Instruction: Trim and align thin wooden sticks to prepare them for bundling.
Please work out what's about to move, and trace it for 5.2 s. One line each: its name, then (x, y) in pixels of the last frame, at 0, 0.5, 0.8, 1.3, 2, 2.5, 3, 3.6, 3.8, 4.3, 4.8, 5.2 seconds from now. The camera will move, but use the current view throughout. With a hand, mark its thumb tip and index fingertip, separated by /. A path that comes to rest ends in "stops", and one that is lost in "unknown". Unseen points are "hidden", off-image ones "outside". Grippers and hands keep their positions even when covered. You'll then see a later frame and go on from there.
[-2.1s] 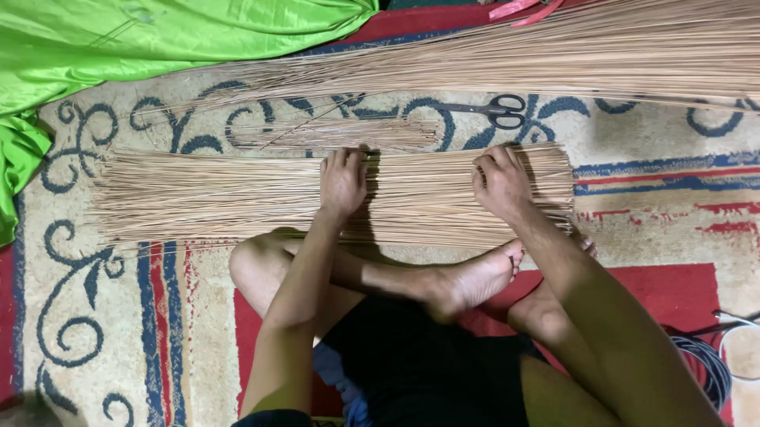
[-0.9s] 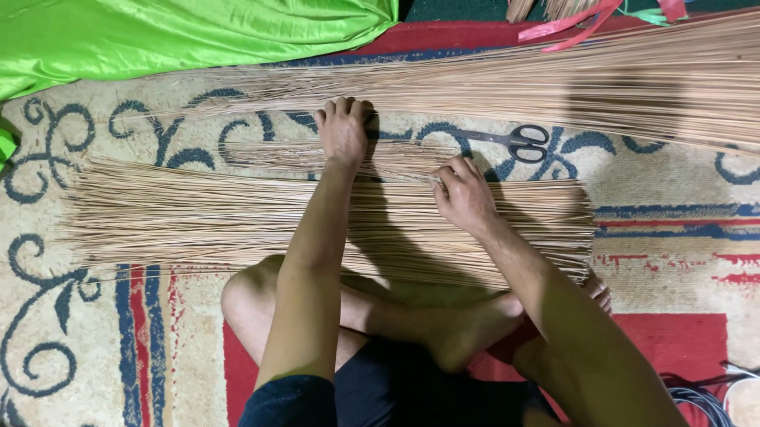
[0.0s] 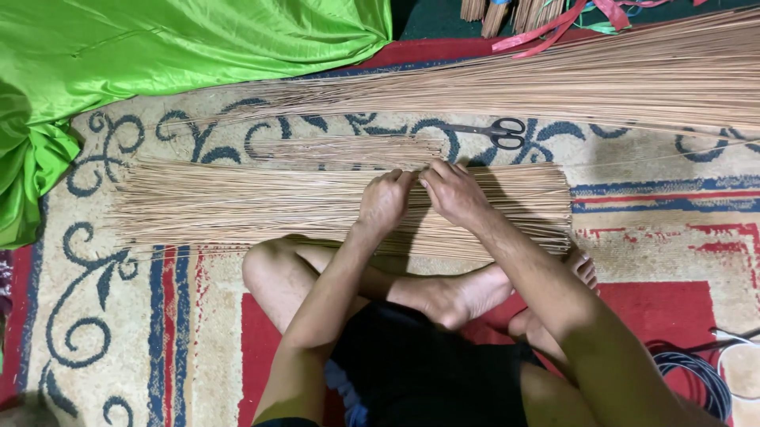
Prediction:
thin wooden stick: (499, 167) (510, 181) (482, 187) (440, 180) (381, 179) (323, 187) (305, 193) (340, 194) (342, 195) (343, 194) (351, 192) (358, 192)
left hand: (409, 187)/(409, 184) (364, 186)/(363, 185) (426, 196)/(425, 198) (369, 187)/(369, 185) (393, 194)/(395, 192) (439, 206)/(439, 208) (438, 200)/(438, 201) (466, 195)/(471, 195) (470, 196)/(471, 198) (472, 201)/(472, 199) (470, 186)/(471, 185) (471, 171)/(474, 173)
right hand: (422, 182)/(424, 181) (501, 189)/(503, 185) (468, 197)/(467, 194) (510, 192)/(509, 187) (495, 197)/(495, 193) (452, 208)/(453, 206) (498, 201)/(493, 195) (563, 202)/(560, 195) (558, 202)/(557, 200) (554, 204)/(555, 200) (578, 180)/(579, 168) (569, 147)/(584, 130)

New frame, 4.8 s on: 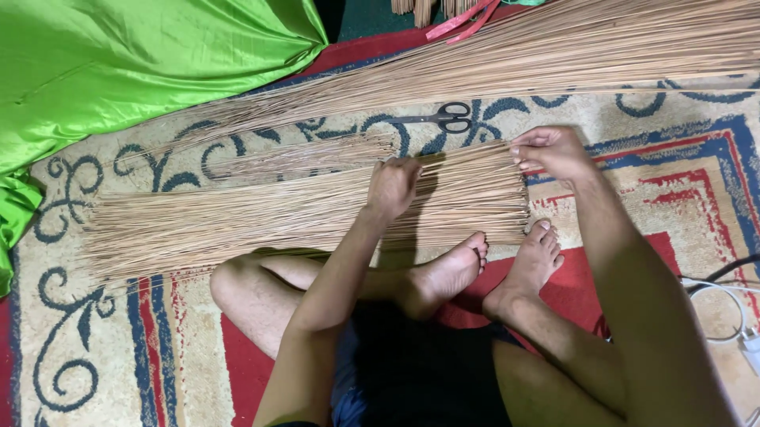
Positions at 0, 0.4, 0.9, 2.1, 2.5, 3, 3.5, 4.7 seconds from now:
thin wooden stick: (303, 198) (305, 197) (304, 199) (330, 187) (367, 178) (401, 175) (435, 176) (503, 185)
thin wooden stick: (321, 196) (318, 194) (316, 195) (349, 182) (391, 176) (419, 175) (453, 177) (521, 187)
left hand: (420, 175)/(421, 173) (411, 160)/(415, 162) (412, 160)/(414, 165) (392, 187)/(396, 186) (407, 190)/(409, 189) (388, 194)/(396, 187) (365, 199)/(371, 195) (390, 200)/(397, 200)
right hand: (517, 153)/(516, 142) (500, 123)/(513, 104) (508, 116)/(523, 102) (473, 169)/(461, 163) (428, 188)/(423, 183) (436, 193)/(430, 189) (476, 180)/(472, 176) (449, 195)/(446, 196)

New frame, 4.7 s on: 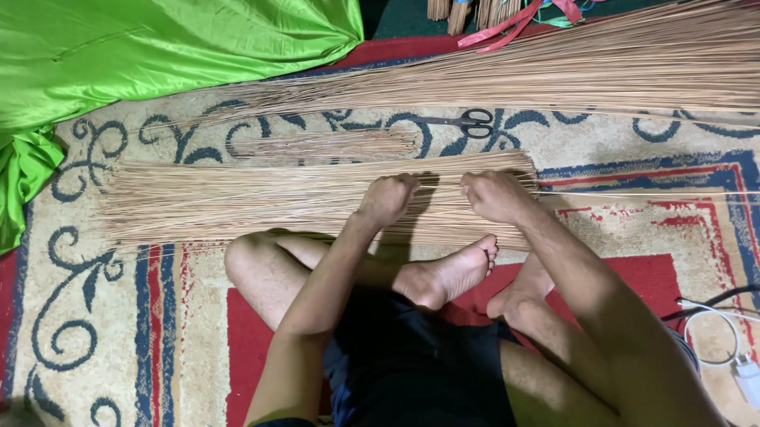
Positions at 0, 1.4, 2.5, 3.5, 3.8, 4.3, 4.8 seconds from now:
black-handled scissors: (458, 122) (458, 122) (425, 136) (400, 149) (397, 147) (391, 153) (378, 154)
thin wooden stick: (522, 190) (561, 211) (515, 220) (508, 220) (511, 223) (504, 222) (483, 221)
thin wooden stick: (540, 193) (561, 215) (514, 227) (508, 227) (510, 229) (503, 227) (480, 224)
left hand: (410, 194)/(416, 195) (389, 159)/(392, 146) (391, 169)/(398, 155) (389, 167)/(403, 164) (391, 172)/(401, 163) (386, 167)/(400, 166) (382, 160)/(390, 152)
right hand: (469, 194)/(465, 195) (429, 176)/(427, 183) (430, 166)/(454, 143) (415, 164)/(429, 150) (417, 161)/(427, 142) (414, 161)/(423, 150) (396, 146)/(396, 150)

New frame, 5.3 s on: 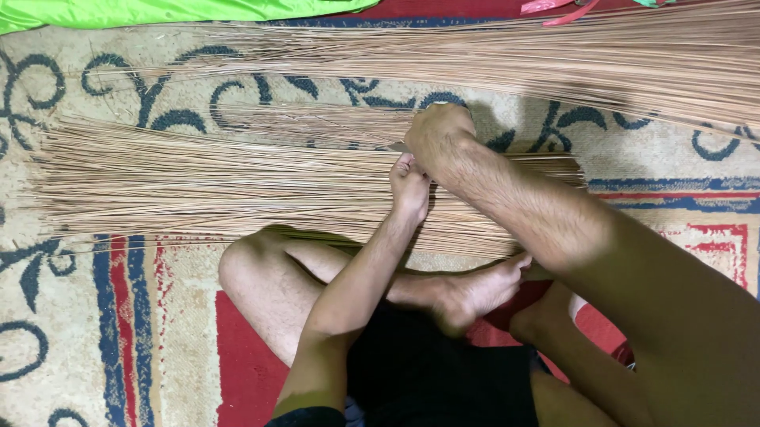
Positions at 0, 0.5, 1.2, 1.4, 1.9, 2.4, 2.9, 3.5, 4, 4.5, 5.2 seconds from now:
black-handled scissors: (410, 149) (485, 104) (510, 120) stops
thin wooden stick: (522, 247) (561, 240) (579, 230) (564, 225) (609, 250) (552, 213) (479, 196) (384, 192) (368, 188) hidden hidden
thin wooden stick: (519, 250) (558, 249) (574, 238) (563, 230) (607, 253) (551, 217) (478, 200) (383, 196) (367, 192) hidden hidden
left hand: (418, 159)/(424, 156) (410, 153)/(420, 143) (379, 153)/(385, 139) (334, 146)/(340, 131) (428, 202)/(438, 184) (357, 184)/(353, 180) (425, 203)/(422, 202) (421, 211)/(432, 199) (421, 205)/(436, 198) (428, 206)/(438, 189) (397, 189)/(391, 165)
right hand: (434, 133)/(429, 146) (505, 125)/(514, 126) (465, 180)/(463, 191) (475, 197)/(474, 206) (456, 209)/(449, 212) (522, 208)/(512, 210) (494, 212)/(482, 208) (487, 205)/(480, 201) (533, 201)/(528, 198) (556, 195)/(563, 185) (532, 165)/(559, 142)

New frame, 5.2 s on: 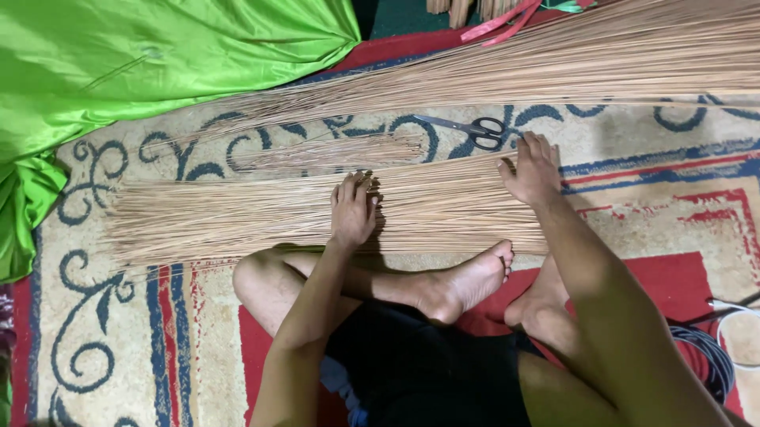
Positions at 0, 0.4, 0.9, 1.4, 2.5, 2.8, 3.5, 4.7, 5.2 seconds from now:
thin wooden stick: hidden hidden hidden hidden hidden hidden (469, 137) (455, 177) (370, 185)
left hand: (377, 200)/(369, 181) (361, 179)/(355, 170) (362, 173)/(355, 170) (344, 137)/(335, 126) (343, 110)/(348, 89) (343, 108)/(347, 85) (375, 175)/(378, 166) (351, 194)/(354, 194) (382, 196)/(382, 198)
right hand: (496, 163)/(519, 139) (490, 171)/(511, 154) (491, 172)/(510, 156) (492, 154)/(506, 136) (422, 121)/(433, 109) (425, 121)/(435, 109) (411, 159)/(411, 151) (486, 182)/(487, 177) (466, 192)/(467, 188)

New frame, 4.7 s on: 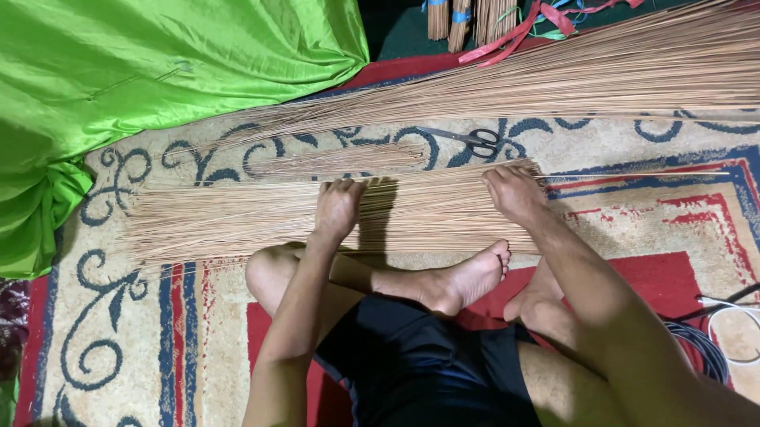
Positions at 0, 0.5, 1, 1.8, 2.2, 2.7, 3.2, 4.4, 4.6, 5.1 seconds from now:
thin wooden stick: (457, 178) (380, 185) (322, 190) (332, 192) (334, 192) (337, 187) (329, 185) (332, 190) (347, 187) (382, 182)
thin wooden stick: hidden hidden hidden hidden (355, 193) (355, 187) (346, 184) (349, 189) (368, 186) (405, 183)
left hand: (362, 193)/(365, 193) (391, 195)/(391, 197) (419, 200)/(420, 200) (434, 187)/(433, 191) (438, 188)/(435, 192) (429, 181)/(429, 183) (410, 169)/(413, 168) (422, 178)/(420, 184) (431, 184)/(429, 189) (390, 191)/(393, 189)
right hand: (486, 184)/(487, 179) (467, 193)/(469, 189) (450, 198)/(452, 195) (545, 178)/(543, 174) (538, 180)/(538, 180) (549, 168)/(543, 163) (544, 130)/(547, 122) (520, 133)/(523, 116) (454, 186)/(451, 181) (496, 187)/(491, 183)

